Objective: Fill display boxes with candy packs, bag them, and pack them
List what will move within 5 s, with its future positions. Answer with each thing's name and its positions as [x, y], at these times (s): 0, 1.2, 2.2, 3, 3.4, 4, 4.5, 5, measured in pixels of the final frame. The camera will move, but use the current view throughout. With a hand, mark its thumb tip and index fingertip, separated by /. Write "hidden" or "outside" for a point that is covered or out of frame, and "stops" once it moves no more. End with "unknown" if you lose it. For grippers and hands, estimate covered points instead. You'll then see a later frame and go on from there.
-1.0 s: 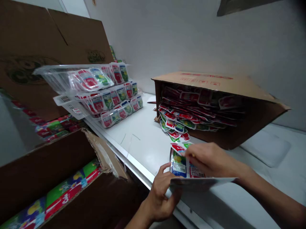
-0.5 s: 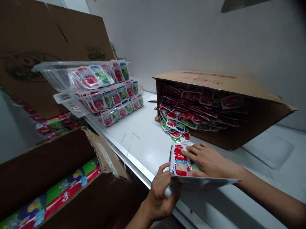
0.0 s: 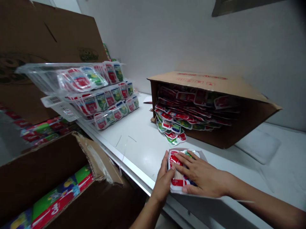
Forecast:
Cola and Sprite display box: [189, 179] [213, 205] [209, 204] [213, 201] [210, 194] [209, 201] stops
red and green candy pack: [184, 169] [207, 195] [207, 195] [207, 195] hidden hidden hidden hidden
left hand: [175, 164]/[168, 151] [236, 190]/[228, 196] [183, 162]/[178, 155] outside/[202, 187] [197, 183]/[184, 160] [195, 177]/[184, 162] [195, 179]/[183, 161] [194, 163]/[195, 164]
right hand: [185, 194]/[172, 164] [238, 200]/[234, 191] [230, 214]/[224, 201] outside/[228, 203] [231, 211]/[225, 186] [199, 176]/[194, 164] [200, 175]/[195, 166] [204, 174]/[197, 164]

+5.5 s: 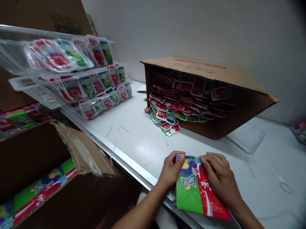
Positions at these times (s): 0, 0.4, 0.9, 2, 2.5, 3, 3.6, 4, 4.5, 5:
Cola and Sprite display box: [199, 187] [199, 186] [200, 186] [195, 185] [196, 186] [196, 185] [198, 184] [215, 177] [211, 181] [208, 183]
thin green candy stick: [166, 141] [166, 141] [166, 141] [166, 141] [166, 141] [127, 128] [123, 121] stops
left hand: [186, 156]/[185, 155] [186, 156]/[185, 156] [187, 155]/[185, 158] [124, 127]/[118, 127] [160, 137]/[156, 136] [132, 129]/[127, 128] [176, 152]/[174, 154] [204, 162]/[197, 141] [205, 166]/[201, 156] [190, 163]/[195, 159]
right hand: [203, 162]/[199, 161] [207, 160]/[206, 154] [205, 158]/[202, 157] [200, 165]/[196, 161] [201, 164]/[196, 160] [200, 165]/[196, 160] [222, 168]/[212, 163] [236, 212]/[242, 188] [232, 193]/[242, 178] [210, 204]/[209, 172]

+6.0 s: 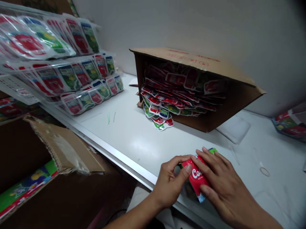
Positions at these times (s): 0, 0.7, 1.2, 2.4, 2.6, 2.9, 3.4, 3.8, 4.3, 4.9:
Cola and Sprite display box: [198, 174] [210, 177] [209, 172] [210, 179] stops
clear plastic bag: [235, 128] [235, 128] [235, 128] [251, 132] [258, 133] [236, 151] [231, 142] [224, 141] [224, 143] [209, 124]
left hand: [191, 167]/[196, 159] [195, 154]/[192, 164] [196, 150]/[194, 155] [245, 142]/[213, 108] [244, 143]/[222, 137] [226, 136]/[209, 142] [227, 131]/[212, 138] [207, 120]/[191, 130] [229, 145]/[204, 111] [187, 115]/[188, 106]
right hand: [206, 184]/[197, 160] [224, 160]/[210, 166] [232, 148]/[222, 150] unknown

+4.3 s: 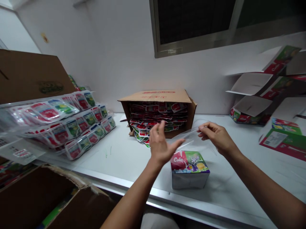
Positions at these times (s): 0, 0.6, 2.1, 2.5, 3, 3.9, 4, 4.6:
Cola and Sprite display box: [189, 169] [189, 169] [189, 166] [190, 166] [188, 165] [177, 160] stops
clear plastic bag: [186, 139] [181, 131] [187, 161] [188, 159] [193, 156] [208, 149] stops
left hand: [180, 136]/[164, 123] [162, 129]/[162, 123] [184, 176]/[171, 150] [183, 176]/[169, 149] [183, 182]/[163, 146] [199, 192]/[193, 167] [193, 175]/[186, 156] [193, 165]/[182, 147]
right hand: [199, 127]/[199, 130] [197, 134]/[196, 133] [209, 173]/[208, 153] [208, 175]/[204, 158] [214, 147]/[212, 148] [194, 166]/[192, 159] [195, 168]/[192, 161] [194, 172]/[193, 165]

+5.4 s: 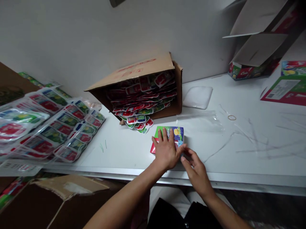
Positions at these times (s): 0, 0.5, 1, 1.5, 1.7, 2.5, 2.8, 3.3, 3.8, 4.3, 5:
Cola and Sprite display box: [169, 142] [167, 143] [168, 143] [160, 140] [160, 143] [168, 149] [168, 150] stops
clear plastic bag: [201, 121] [201, 121] [201, 121] [201, 121] [201, 121] [201, 121] [195, 122] [182, 113] [173, 117] [167, 120] [167, 120]
left hand: [184, 144]/[171, 130] [180, 150]/[179, 143] [184, 169]/[184, 154] [172, 157]/[175, 146] [167, 162]/[167, 142] [163, 163]/[158, 141] [162, 166]/[158, 141] [150, 168]/[151, 135] [160, 168]/[156, 143] [160, 165]/[154, 138] [138, 148]/[152, 133]
right hand: [183, 157]/[183, 148] [183, 161]/[182, 146] [185, 161]/[182, 145] [174, 155]/[172, 141] [180, 143]/[177, 131] [193, 136]/[187, 127] [196, 125]/[196, 124] [188, 108]/[189, 111] [174, 112]/[177, 115] [166, 113]/[169, 116] [165, 114]/[169, 117]

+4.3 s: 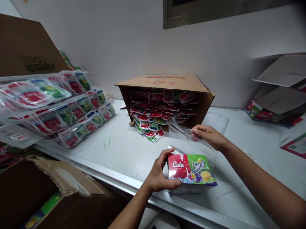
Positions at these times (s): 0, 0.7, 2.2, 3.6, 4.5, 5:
clear plastic bag: [189, 137] [188, 137] [176, 135] [184, 139] [220, 166] [198, 142]
left hand: [180, 185]/[174, 151] [162, 158]/[173, 145] [172, 118]/[168, 120] [167, 146]/[165, 134] [178, 186]/[168, 158] [178, 189]/[172, 162]
right hand: [193, 130]/[193, 134] [192, 130]/[192, 134] [186, 148]/[180, 136] [204, 149]/[202, 148] [224, 200]/[214, 201] [215, 190]/[219, 157]

